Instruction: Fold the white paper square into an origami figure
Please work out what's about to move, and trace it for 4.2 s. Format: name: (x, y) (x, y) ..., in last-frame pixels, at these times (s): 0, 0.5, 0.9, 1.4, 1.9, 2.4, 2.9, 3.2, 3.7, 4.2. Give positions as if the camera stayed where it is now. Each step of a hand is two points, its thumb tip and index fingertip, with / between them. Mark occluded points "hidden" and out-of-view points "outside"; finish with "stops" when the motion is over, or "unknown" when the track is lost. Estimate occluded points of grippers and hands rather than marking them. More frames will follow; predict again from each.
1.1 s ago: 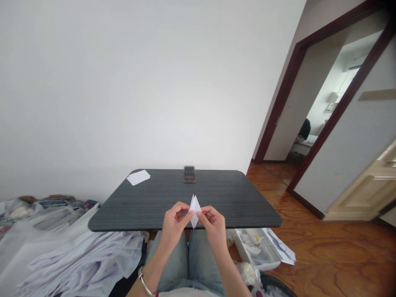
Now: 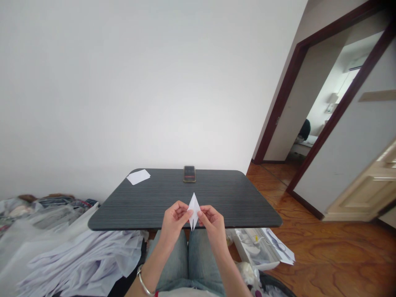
left hand: (194, 211)/(189, 213) (195, 211)/(189, 206) (196, 212)/(191, 208) (191, 207)/(189, 215) (189, 205)/(183, 214) (196, 213)/(193, 211) (194, 212)/(192, 205) (189, 209)/(187, 208) (192, 214)/(192, 213) (194, 215)/(193, 215)
right hand: (199, 211)/(198, 211) (198, 211)/(199, 216) (199, 211)/(200, 218) (193, 216)/(196, 224) (193, 218)/(197, 225) (197, 215)/(200, 225) (199, 213)/(200, 210) (200, 213)/(199, 210) (199, 214)/(197, 215) (197, 216)/(196, 217)

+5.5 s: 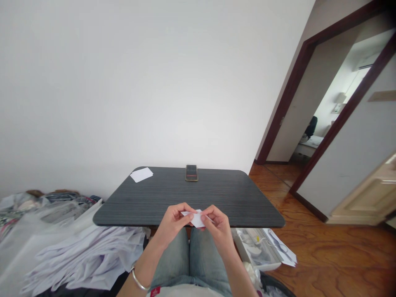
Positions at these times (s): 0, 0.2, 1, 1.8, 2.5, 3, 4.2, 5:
left hand: (197, 215)/(198, 217) (197, 216)/(197, 218) (198, 212)/(191, 217) (193, 216)/(193, 209) (191, 214)/(190, 214) (188, 208)/(189, 209) (193, 211)/(191, 213) (193, 215)/(191, 213)

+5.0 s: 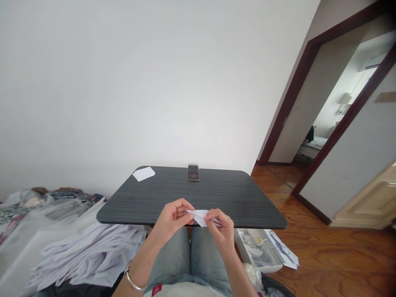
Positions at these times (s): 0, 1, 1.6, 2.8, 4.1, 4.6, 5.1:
left hand: (196, 214)/(194, 213) (195, 220)/(193, 217) (196, 216)/(192, 211) (197, 212)/(195, 214) (190, 208)/(194, 205) (192, 216)/(189, 215) (190, 209)/(189, 211)

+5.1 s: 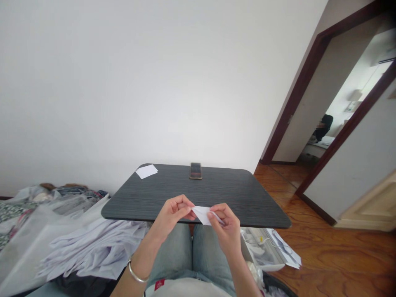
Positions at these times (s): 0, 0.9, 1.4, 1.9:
left hand: (194, 206)/(193, 208) (197, 208)/(197, 212) (195, 206)/(196, 214) (200, 210)/(197, 216)

